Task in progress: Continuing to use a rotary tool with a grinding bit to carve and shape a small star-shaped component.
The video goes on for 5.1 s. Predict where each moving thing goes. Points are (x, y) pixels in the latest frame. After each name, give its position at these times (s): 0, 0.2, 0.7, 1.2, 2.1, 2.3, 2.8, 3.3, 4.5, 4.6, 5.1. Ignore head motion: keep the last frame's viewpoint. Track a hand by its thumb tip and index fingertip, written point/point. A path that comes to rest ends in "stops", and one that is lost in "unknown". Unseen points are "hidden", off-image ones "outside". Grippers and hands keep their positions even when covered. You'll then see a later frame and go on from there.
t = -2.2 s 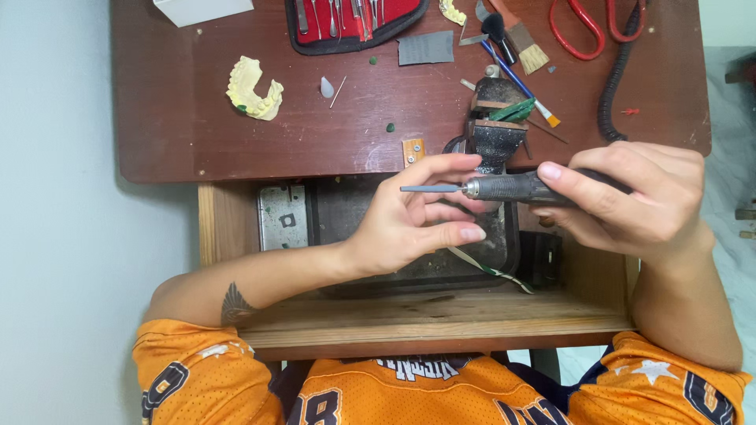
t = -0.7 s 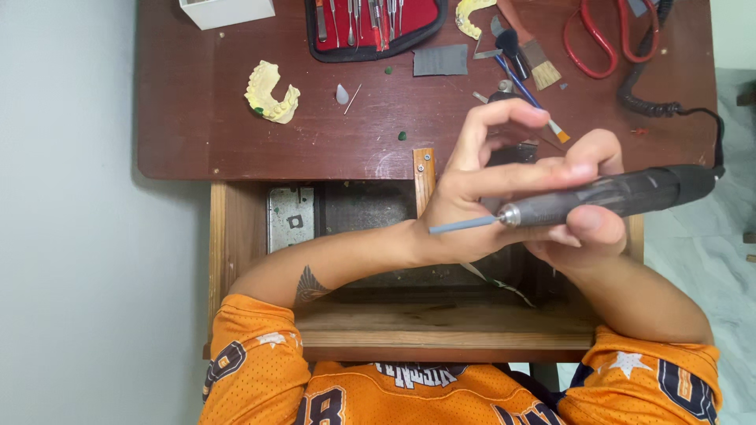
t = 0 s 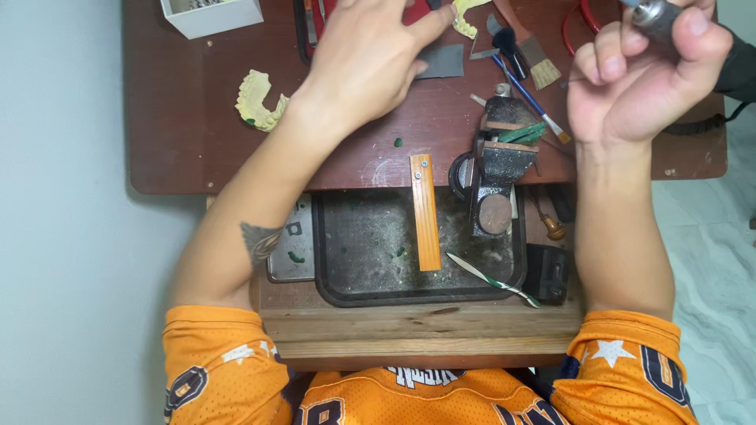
black rotary tool with grinding bit: (703, 50) (699, 60) (690, 74) (680, 71) (667, 71) (667, 72) (684, 83) (683, 63) (581, 208) (578, 209) (574, 207)
small metal star-shaped component: hidden hidden hidden hidden hidden hidden hidden (423, 179) (401, 208) stops
right hand: (683, 22)/(671, 34) (672, 29)/(662, 19) (643, 49)/(648, 47) (628, 47)/(630, 48) (616, 47)/(616, 50) (616, 49)/(616, 46) (637, 47)/(633, 37) (655, 29)/(629, 36) (486, 218)/(501, 193) stops

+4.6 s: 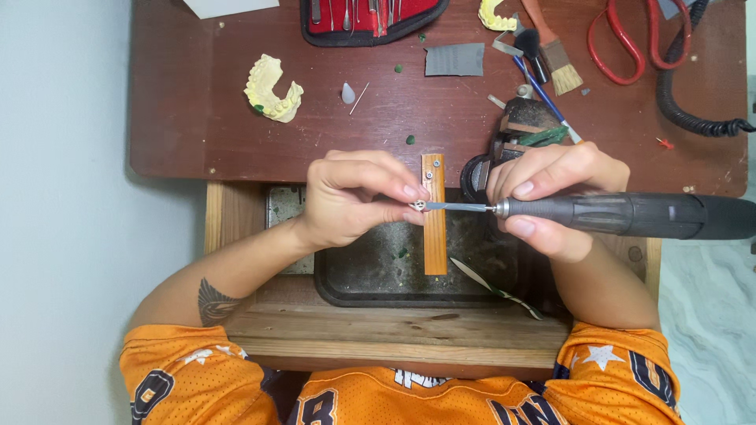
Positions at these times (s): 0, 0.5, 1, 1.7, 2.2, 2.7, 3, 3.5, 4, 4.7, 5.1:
small metal star-shaped component: (418, 205) (418, 207) (417, 207) (420, 208) (421, 213) hidden hidden hidden hidden (364, 152) (364, 152)
left hand: (422, 223)/(413, 199) (423, 223)/(413, 201) (424, 222)/(411, 202) (423, 223)/(410, 205) (423, 225)/(415, 208) (384, 162)/(378, 161) (379, 152)/(364, 152) (442, 208)/(450, 196) (453, 217)/(447, 204) (457, 214)/(453, 203) (458, 213)/(455, 203)
right hand: (510, 218)/(530, 193) (509, 218)/(527, 193) (504, 221)/(522, 200) (507, 220)/(522, 199) (502, 221)/(521, 201) (518, 231)/(536, 205) (517, 234)/(536, 205) (525, 215)/(537, 186) (526, 215)/(536, 188) (524, 211)/(530, 184) (517, 212)/(526, 185)

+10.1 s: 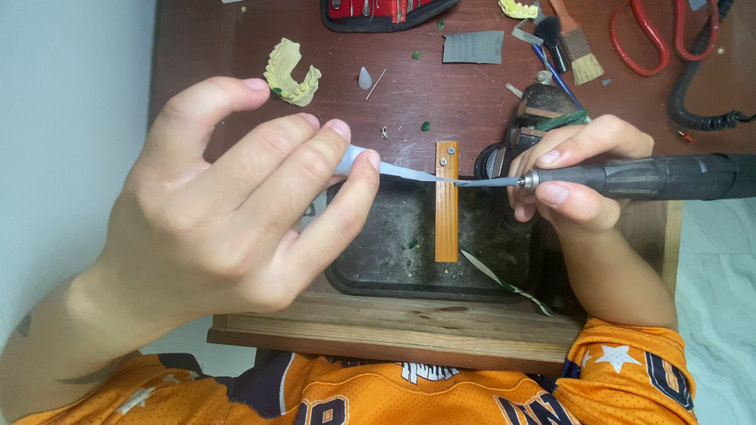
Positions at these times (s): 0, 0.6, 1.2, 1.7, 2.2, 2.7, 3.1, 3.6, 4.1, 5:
glue bottle with long thin nozzle: (347, 159) (345, 158) (342, 160) (339, 162) (334, 162) (330, 164) (333, 165) (346, 167) stops
left hand: (350, 153)/(358, 169) (349, 153)/(352, 169) (349, 157)/(349, 171) (344, 152)/(347, 171) (339, 152)/(342, 171) (336, 151)/(340, 171) (342, 152)/(345, 175) (354, 156)/(357, 175) stops

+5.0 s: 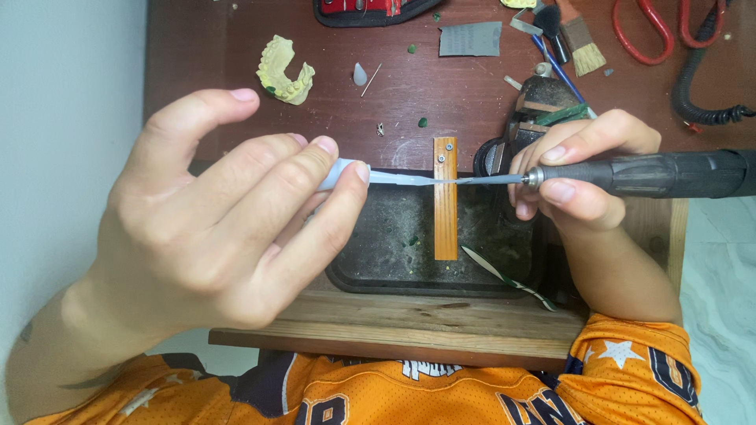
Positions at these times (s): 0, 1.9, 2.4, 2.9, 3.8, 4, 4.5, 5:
black rotary tool with grinding bit: (643, 175) (652, 173) (653, 177) (655, 176) (681, 163) (681, 160) (674, 162) (665, 158)
right hand: (550, 185)/(561, 158) (552, 186)/(563, 160) (551, 188)/(564, 163) (556, 186)/(565, 160) (592, 180)/(596, 184) (591, 175)/(595, 182) (585, 172)/(591, 172) (580, 169)/(585, 171)

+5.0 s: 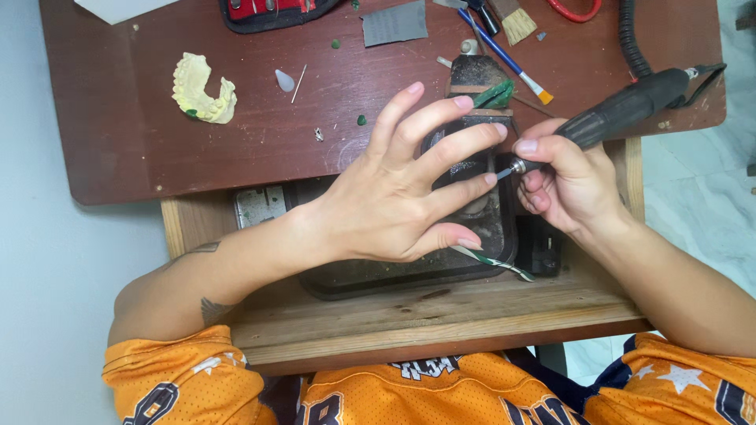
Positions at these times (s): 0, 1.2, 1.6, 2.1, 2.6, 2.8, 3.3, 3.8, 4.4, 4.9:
black rotary tool with grinding bit: (602, 120) (607, 183) (606, 192) (607, 177) (635, 146) (624, 140) (615, 146) (612, 141) stops
left hand: (477, 249)/(492, 180) (480, 252)/(490, 183) (474, 261)/(489, 175) (417, 193)/(430, 146) (455, 168)/(469, 164) (465, 164)/(478, 180) (457, 174)/(463, 186) (442, 189)/(445, 188) (445, 233)/(443, 169) (441, 220)/(440, 167)
right hand: (524, 144)/(530, 145) (532, 192)/(533, 180) (530, 200)/(534, 186) (542, 182)/(541, 169) (570, 145)/(557, 149) (554, 138)/(537, 151) (532, 147)/(521, 156) (538, 140)/(524, 153) (531, 148)/(516, 156) (522, 148)/(512, 154)

